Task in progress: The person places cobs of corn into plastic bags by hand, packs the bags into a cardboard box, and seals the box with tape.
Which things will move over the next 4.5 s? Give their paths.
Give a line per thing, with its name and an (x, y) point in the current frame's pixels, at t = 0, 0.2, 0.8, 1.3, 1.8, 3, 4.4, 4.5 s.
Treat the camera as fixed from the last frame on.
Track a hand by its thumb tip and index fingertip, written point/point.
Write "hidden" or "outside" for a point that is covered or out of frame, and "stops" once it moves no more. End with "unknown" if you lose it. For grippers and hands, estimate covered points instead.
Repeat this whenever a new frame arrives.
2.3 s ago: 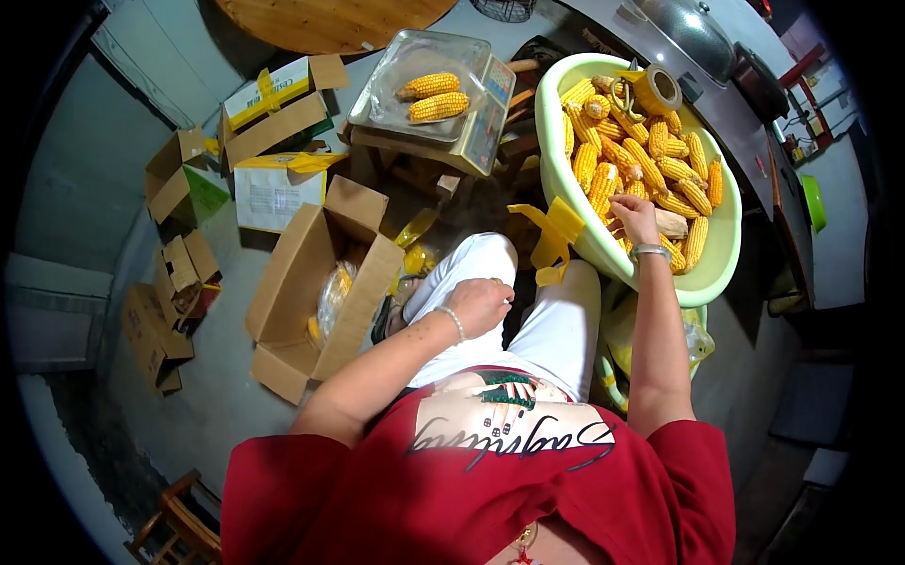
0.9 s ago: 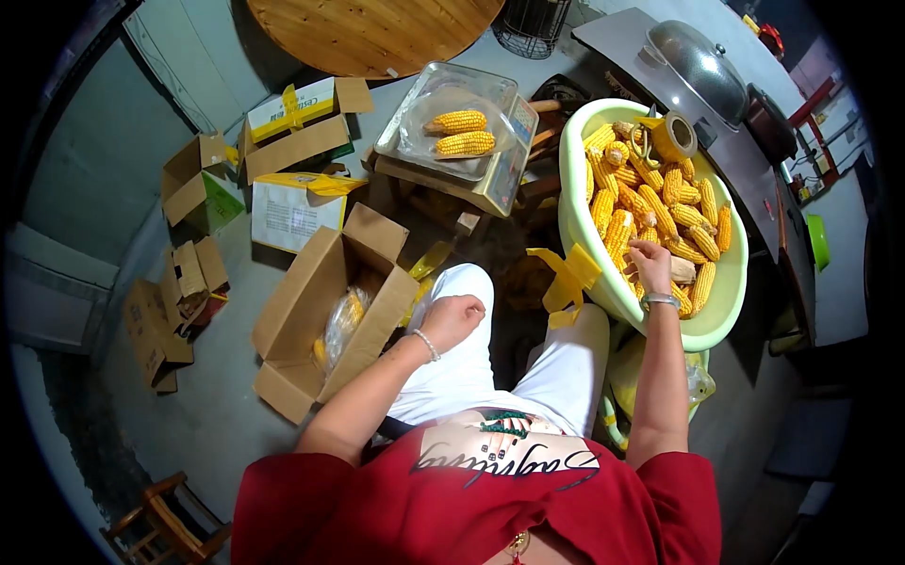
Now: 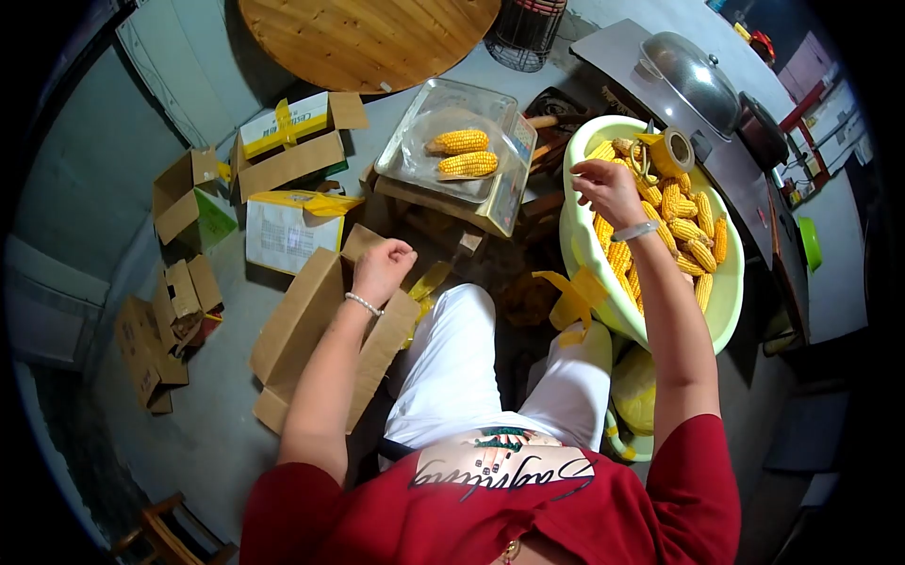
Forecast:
clear plastic bag with two corn cobs: (464, 154) (464, 154) (464, 154) (464, 154) (464, 154) (645, 232) (641, 291) (641, 292)
left hand: (411, 255)/(407, 253) (408, 232)/(401, 230) (433, 164)/(390, 139) (435, 145)/(397, 131) (422, 126)/(418, 132) (679, 158)/(674, 166) (697, 271)/(688, 268) (696, 269)/(685, 265)
right hand: (574, 180)/(572, 173) (548, 172)/(551, 160) (509, 164)/(526, 135) (501, 161)/(517, 142) (504, 138)/(509, 142) (705, 205)/(698, 204) (675, 289)/(668, 280) (677, 287)/(669, 280)

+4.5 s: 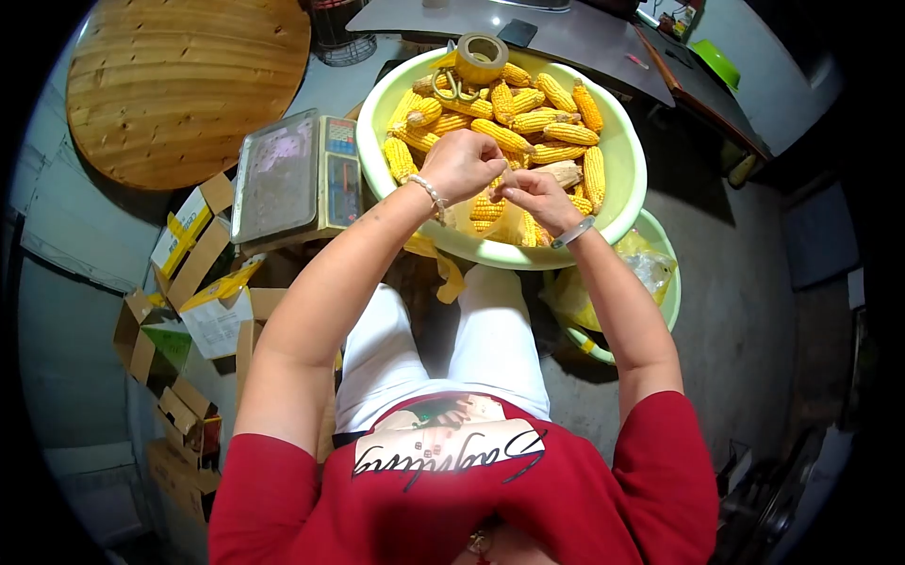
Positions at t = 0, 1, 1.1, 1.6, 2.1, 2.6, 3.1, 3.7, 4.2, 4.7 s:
left hand: (502, 163)/(492, 166) (499, 171)/(501, 159) (489, 181)/(491, 170) (496, 189)/(499, 176) (494, 196)/(497, 186) (506, 180)/(502, 184) (509, 201)/(504, 187) (492, 188)/(502, 186) (473, 179)/(472, 176) (496, 173)/(495, 164)
right hand: (504, 191)/(494, 189) (492, 186)/(492, 203) (497, 181)/(493, 195) (505, 180)/(495, 174) (500, 183)/(491, 174) (509, 180)/(496, 171) (511, 178)/(500, 177) (507, 189)/(500, 188) (502, 207)/(500, 202) (494, 187)/(493, 185)

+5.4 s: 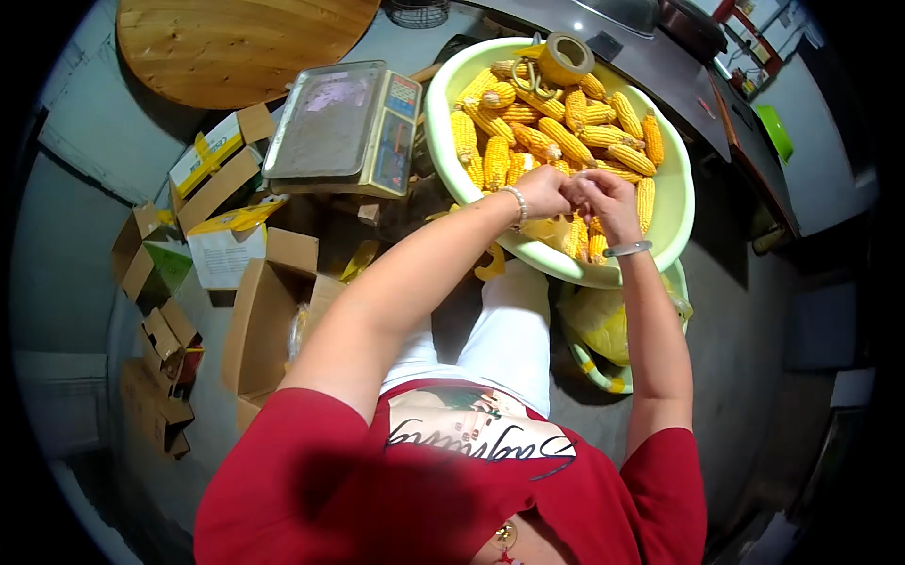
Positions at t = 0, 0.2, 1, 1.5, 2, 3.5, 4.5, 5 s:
clear plastic bag with two corn cobs: (549, 226) (552, 219) (286, 240) (269, 344) (284, 352) (304, 308) stops
left hand: (569, 210)/(575, 210) (566, 190)/(566, 188) (262, 199)/(266, 186) (243, 328)/(241, 321) (269, 352)/(267, 347) (303, 319)/(305, 318) (311, 328)/(314, 331) (315, 330)/(320, 324)
right hand: (579, 181)/(574, 179) (615, 172)/(605, 168) (524, 201)/(520, 201) (524, 205)/(521, 204) (535, 205)/(532, 205) stops

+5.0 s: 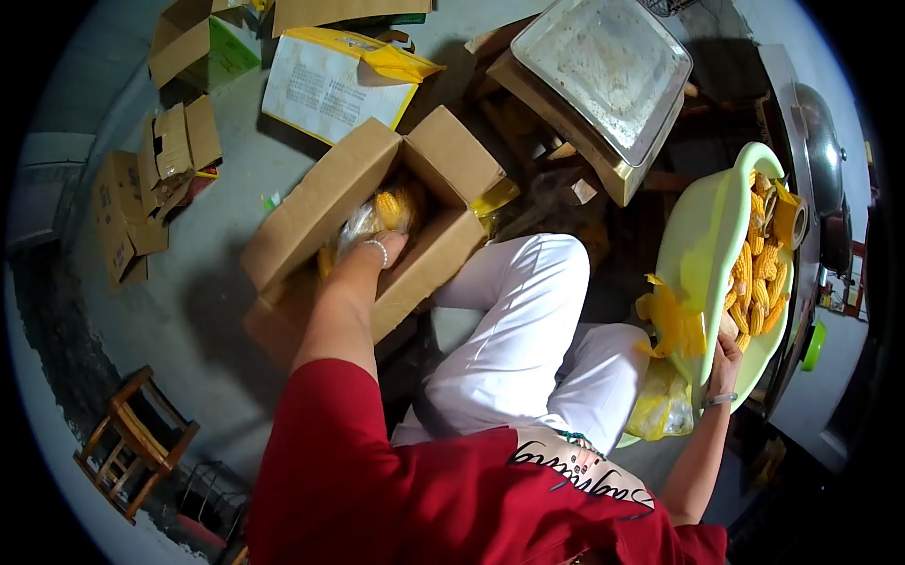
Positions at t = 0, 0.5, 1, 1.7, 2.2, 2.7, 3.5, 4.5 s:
long brown cardboard box with handwriting: (371, 234) (371, 234) (371, 234) (371, 234) (364, 236) (351, 240) stops
left hand: (394, 243)/(402, 237) (396, 237)/(397, 234) (395, 241)/(395, 241) (378, 254)/(379, 254) (257, 313)/(237, 312) (251, 309)/(252, 305) (286, 290)/(273, 283) (297, 304)/(297, 316)

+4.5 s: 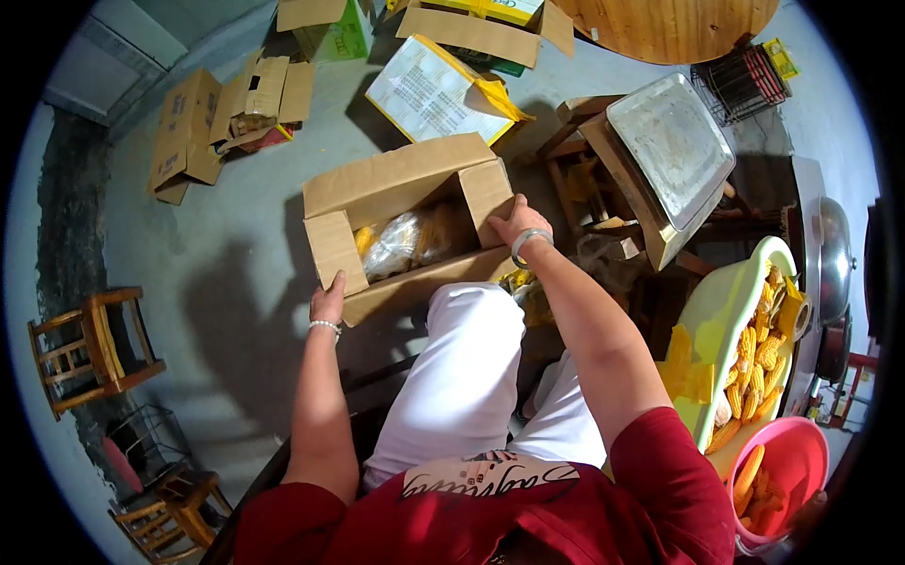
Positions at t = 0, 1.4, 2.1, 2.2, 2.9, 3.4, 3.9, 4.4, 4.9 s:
long brown cardboard box with handwriting: (412, 233) (406, 220) (401, 213) (403, 213) (403, 211) (402, 209) (408, 222) stops
left hand: (342, 271)/(332, 286) (336, 268)/(337, 287) (365, 263)/(360, 248) (382, 270)/(379, 246) (383, 277)/(384, 245) (380, 278)/(384, 245) (382, 278)/(385, 248) (379, 274)/(380, 235) (385, 276)/(368, 223)
right hand: (494, 221)/(519, 205) (486, 231)/(479, 216) (475, 214)/(475, 204) (475, 212)/(477, 202) (419, 157)/(415, 130) (419, 138)/(421, 129) (444, 193)/(427, 184) (440, 210)/(423, 192) (448, 214)/(434, 199)

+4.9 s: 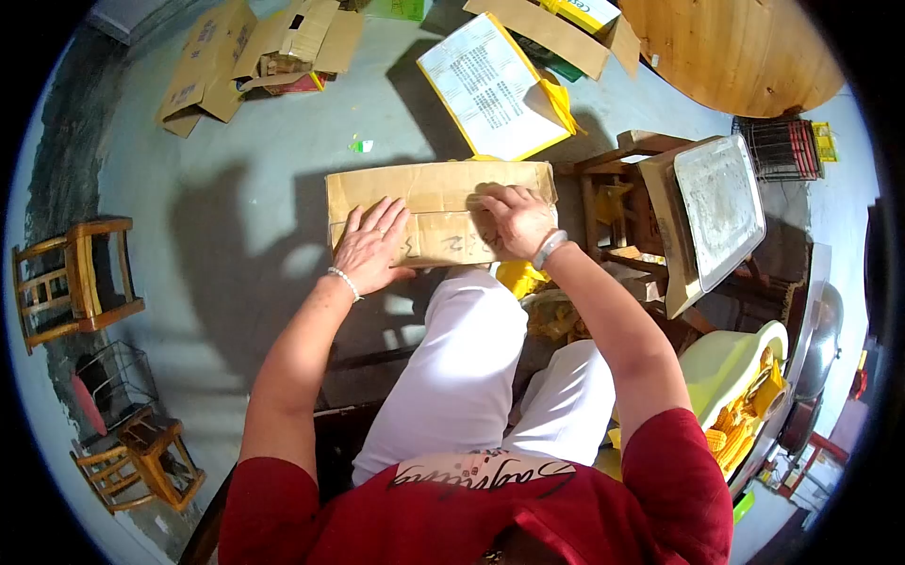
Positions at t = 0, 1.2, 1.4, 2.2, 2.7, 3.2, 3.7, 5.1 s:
crumpled strip of yellow tape: (519, 277) (528, 286) (550, 297) (591, 285) (532, 275) (532, 275) (532, 275) hidden
left hand: (410, 270)/(404, 210) (392, 231)/(400, 215) (394, 230)/(401, 215) (386, 232)/(397, 216) (383, 228)/(396, 208) (388, 230)/(398, 206) (353, 223)/(330, 197) (438, 209)/(431, 172)
right hand: (495, 222)/(483, 202) (529, 277)/(532, 272) (557, 298)/(559, 293) (610, 303)/(615, 291) (563, 241)/(575, 213) (547, 201)/(549, 201) (549, 204)/(551, 204) (546, 223)/(546, 222)

